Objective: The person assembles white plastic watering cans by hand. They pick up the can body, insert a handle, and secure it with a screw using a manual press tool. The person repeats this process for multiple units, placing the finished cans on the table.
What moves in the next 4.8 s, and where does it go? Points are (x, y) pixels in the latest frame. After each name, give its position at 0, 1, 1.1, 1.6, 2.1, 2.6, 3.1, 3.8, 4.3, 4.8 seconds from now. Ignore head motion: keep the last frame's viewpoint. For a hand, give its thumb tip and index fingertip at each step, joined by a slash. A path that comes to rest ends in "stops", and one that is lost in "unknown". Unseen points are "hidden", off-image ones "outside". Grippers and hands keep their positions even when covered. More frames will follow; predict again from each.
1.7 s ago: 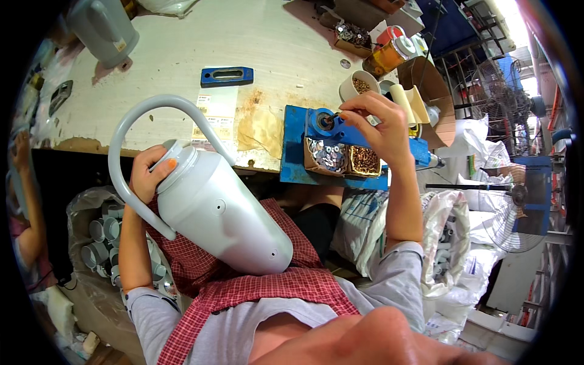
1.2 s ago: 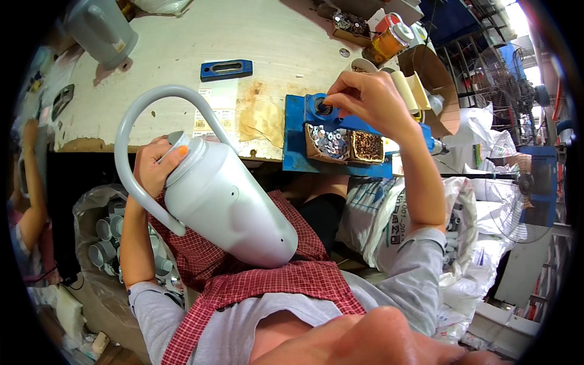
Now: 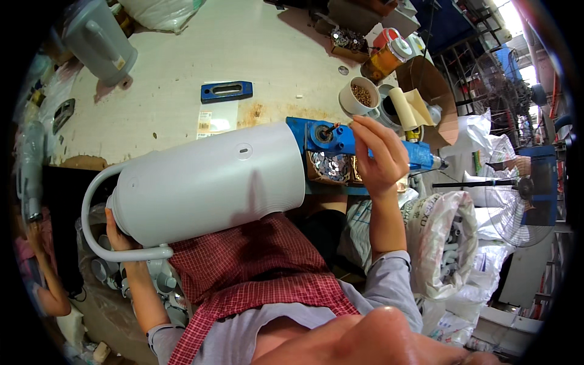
white plastic can body with loop handle: (210, 184) (341, 145) (346, 145) (342, 155) (325, 139) (328, 140) (337, 141) (339, 138) (326, 138) (326, 136)
white plastic side handle: hidden hidden hidden hidden hidden (488, 223) (390, 110) (382, 117) (365, 123) (367, 123)
left hand: (106, 212)/(120, 196) (254, 145)/(265, 153) (263, 146)/(272, 153) (224, 143)/(229, 146) (228, 119)/(239, 116) (234, 133)/(237, 126) (293, 158)/(287, 141) (296, 158)/(284, 137) (301, 161)/(284, 140) (303, 162)/(284, 145)
right hand: (355, 137)/(357, 129) (408, 186)/(414, 179) (411, 187)/(417, 179) (402, 189)/(405, 181) (433, 234)/(437, 243) (484, 226)/(496, 219) (377, 171)/(362, 157) (373, 132)/(370, 104) (355, 137)/(353, 113) (355, 140)/(352, 112)

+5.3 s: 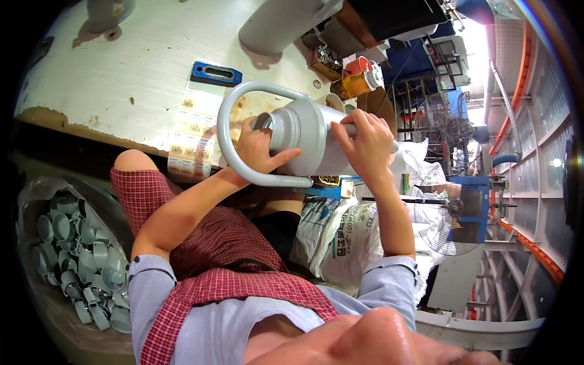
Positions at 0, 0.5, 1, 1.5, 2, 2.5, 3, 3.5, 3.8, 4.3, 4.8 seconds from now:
white plastic can body with loop handle: (319, 139) (312, 151) (158, 153) (160, 157) (175, 161) (174, 169) (169, 177) (175, 172) (187, 163) (253, 141) (271, 142)
white plastic side handle: (361, 134) (348, 119) (109, 56) (119, 78) (132, 82) (125, 87) (114, 95) (122, 92) (142, 83) (195, 63) (244, 81)
small copper screw: hidden hidden hidden hidden (336, 147) (321, 132) (331, 133) stops
left hand: (298, 155)/(282, 131) (227, 102)/(240, 121) (35, 184)/(60, 151) (53, 189)/(67, 172) (60, 196)/(77, 180) (56, 202)/(71, 182) (51, 215)/(66, 188) (57, 213)/(71, 188) (63, 194)/(81, 172) (86, 151)/(113, 137) (139, 122)/(162, 124)
right hand: (337, 121)/(349, 122) (361, 145)/(378, 135) (323, 184)/(324, 177) (325, 173)/(328, 168) (350, 148)/(352, 141) (326, 132)/(325, 129) (320, 167)/(325, 159) (309, 174)/(308, 172) (341, 138)/(347, 131) (336, 164)/(343, 149) (339, 167)/(345, 161)

